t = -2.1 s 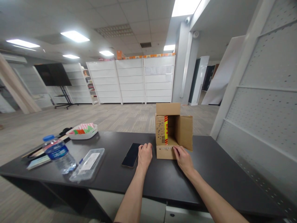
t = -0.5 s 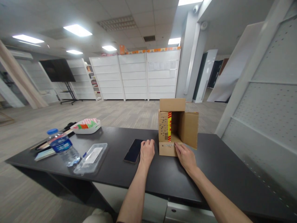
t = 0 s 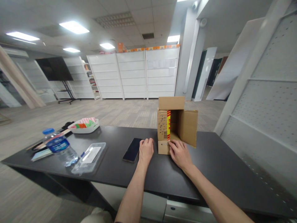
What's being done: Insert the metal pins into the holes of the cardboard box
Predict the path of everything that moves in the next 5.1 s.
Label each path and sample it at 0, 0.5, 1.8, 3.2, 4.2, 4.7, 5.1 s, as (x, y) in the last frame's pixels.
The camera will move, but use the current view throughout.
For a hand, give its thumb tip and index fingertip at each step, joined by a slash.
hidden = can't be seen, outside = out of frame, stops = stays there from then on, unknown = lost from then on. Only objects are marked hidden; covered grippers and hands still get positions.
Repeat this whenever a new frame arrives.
right hand: (172, 148)/(168, 143) (165, 148)/(162, 142) (165, 148)/(162, 145) (165, 144)/(165, 145) stops

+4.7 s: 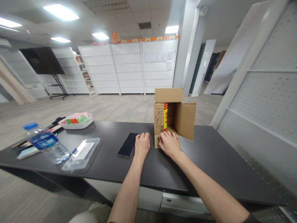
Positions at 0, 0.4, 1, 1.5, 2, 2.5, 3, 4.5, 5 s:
right hand: (162, 140)/(161, 140) (162, 139)/(161, 139) (161, 145)/(159, 147) (160, 153)/(156, 154) (161, 158)/(159, 159) (162, 159)/(160, 161) (162, 159)/(160, 160) (165, 142)/(162, 134) (165, 142)/(162, 137)

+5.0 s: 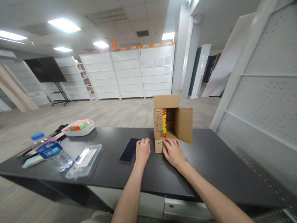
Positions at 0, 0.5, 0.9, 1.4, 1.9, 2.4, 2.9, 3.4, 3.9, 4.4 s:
right hand: (165, 147)/(162, 142) (165, 147)/(162, 144) (165, 146)/(163, 145) (164, 145)/(163, 145) (164, 144)/(164, 144) (164, 142)/(163, 143) (163, 143)/(162, 143) (163, 145)/(162, 145) (164, 145)/(161, 145) (166, 154)/(164, 155)

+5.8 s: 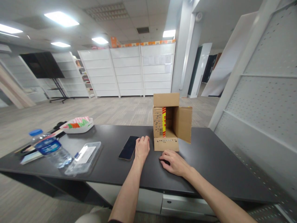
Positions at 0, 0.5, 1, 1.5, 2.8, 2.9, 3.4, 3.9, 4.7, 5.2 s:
right hand: (162, 162)/(159, 161) (163, 161)/(160, 163) (163, 163)/(160, 165) (163, 165)/(160, 167) (163, 162)/(159, 164) (163, 162)/(159, 163) (162, 162)/(158, 163) (161, 162)/(157, 163) (165, 145)/(163, 138) (164, 142)/(162, 140)

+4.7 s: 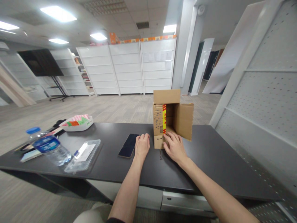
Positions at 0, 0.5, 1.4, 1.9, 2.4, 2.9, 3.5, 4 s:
right hand: (165, 142)/(163, 136) (164, 139)/(162, 138) (164, 138)/(162, 137) (164, 140)/(164, 141) (164, 140)/(163, 142) (168, 156)/(167, 159) (165, 159)/(163, 162) (165, 159)/(162, 161)

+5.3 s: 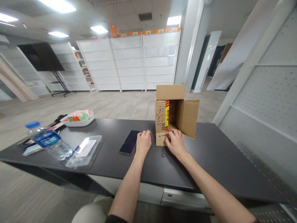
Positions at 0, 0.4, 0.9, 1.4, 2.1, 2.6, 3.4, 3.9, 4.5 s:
right hand: (168, 137)/(166, 136) (167, 136)/(167, 136) (167, 137)/(167, 137) (169, 153)/(168, 154) (169, 157)/(166, 158) (168, 157)/(166, 159) (168, 157)/(165, 158) (169, 157)/(165, 157) (170, 144)/(167, 144)

